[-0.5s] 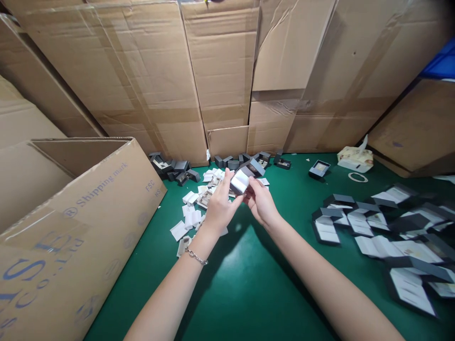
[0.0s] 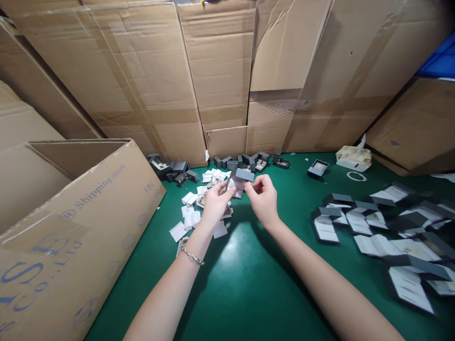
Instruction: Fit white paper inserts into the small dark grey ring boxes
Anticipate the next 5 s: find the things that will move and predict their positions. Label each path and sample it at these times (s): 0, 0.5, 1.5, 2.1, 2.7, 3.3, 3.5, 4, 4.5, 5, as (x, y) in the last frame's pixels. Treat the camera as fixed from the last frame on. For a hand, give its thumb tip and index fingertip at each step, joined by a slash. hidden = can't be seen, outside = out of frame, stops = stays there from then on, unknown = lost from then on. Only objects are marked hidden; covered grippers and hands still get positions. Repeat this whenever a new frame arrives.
dark grey ring box with white lining: (242, 179) (240, 181) (240, 184) (243, 183) (233, 182) (226, 187) (225, 188) (220, 189) (221, 190) (230, 188)
left hand: (236, 186)/(232, 180) (236, 189)/(233, 180) (237, 193)/(233, 182) (240, 192)/(235, 181) (236, 190)/(234, 180) (233, 183)/(232, 183) (231, 183)/(231, 183) (228, 188)/(225, 186) (228, 188)/(227, 185) (235, 185)/(233, 183)
right hand: (244, 184)/(250, 185) (240, 186)/(234, 181) (238, 186)/(232, 189) (242, 185)/(237, 184) (239, 182)/(237, 182) (235, 191)/(232, 185) (235, 192)/(228, 187) (229, 198)/(227, 188) (230, 197)/(229, 187) (236, 188)/(234, 177)

